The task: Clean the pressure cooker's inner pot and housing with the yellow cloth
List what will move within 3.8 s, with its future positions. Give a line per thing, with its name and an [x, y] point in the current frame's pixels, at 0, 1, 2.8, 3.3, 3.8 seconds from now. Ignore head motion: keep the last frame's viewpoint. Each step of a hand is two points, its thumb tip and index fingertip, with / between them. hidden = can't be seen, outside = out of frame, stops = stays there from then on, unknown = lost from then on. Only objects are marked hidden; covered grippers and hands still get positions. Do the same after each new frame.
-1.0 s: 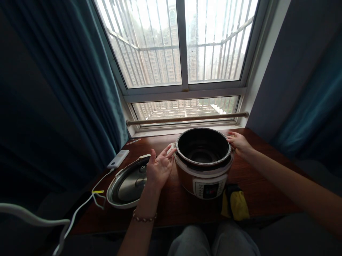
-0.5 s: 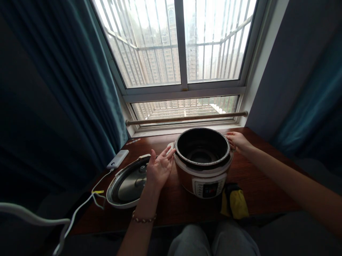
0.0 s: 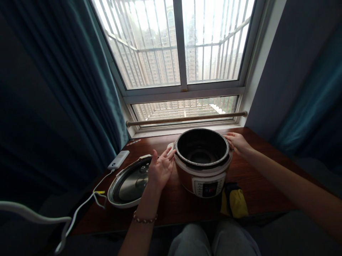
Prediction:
round white-rimmed pressure cooker lid: [133, 182] [133, 182] [132, 182] [158, 157] [179, 136]
yellow cloth with dark trim: [234, 201] [244, 189] [252, 186] stops
left hand: [156, 149]/[172, 145] [169, 225]/[172, 220] unknown
right hand: [222, 137]/[226, 134] [241, 194]/[245, 184] [158, 192]/[161, 193] [170, 223]/[163, 230] [223, 117]/[217, 113]

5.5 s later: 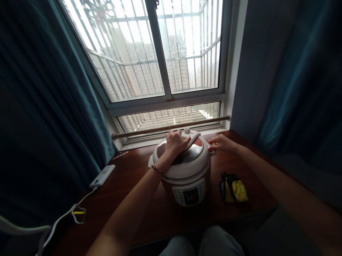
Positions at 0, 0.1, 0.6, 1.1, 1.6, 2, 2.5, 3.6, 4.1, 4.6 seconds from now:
left hand: [190, 137]/[182, 134] [190, 137]/[181, 134] [188, 138]/[183, 135] [191, 140]/[181, 136] [190, 141]/[182, 138] [191, 140]/[180, 137] [192, 137]/[178, 138] [154, 152]/[157, 156] stops

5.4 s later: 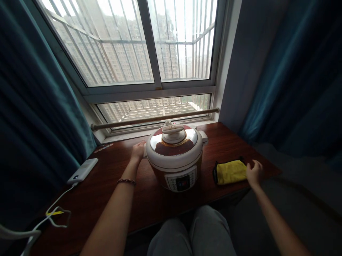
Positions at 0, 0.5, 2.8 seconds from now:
yellow cloth with dark trim: [231, 172] [236, 172] [243, 173]
right hand: [245, 162]/[248, 159] [219, 181]/[222, 169] [221, 151]/[219, 152]

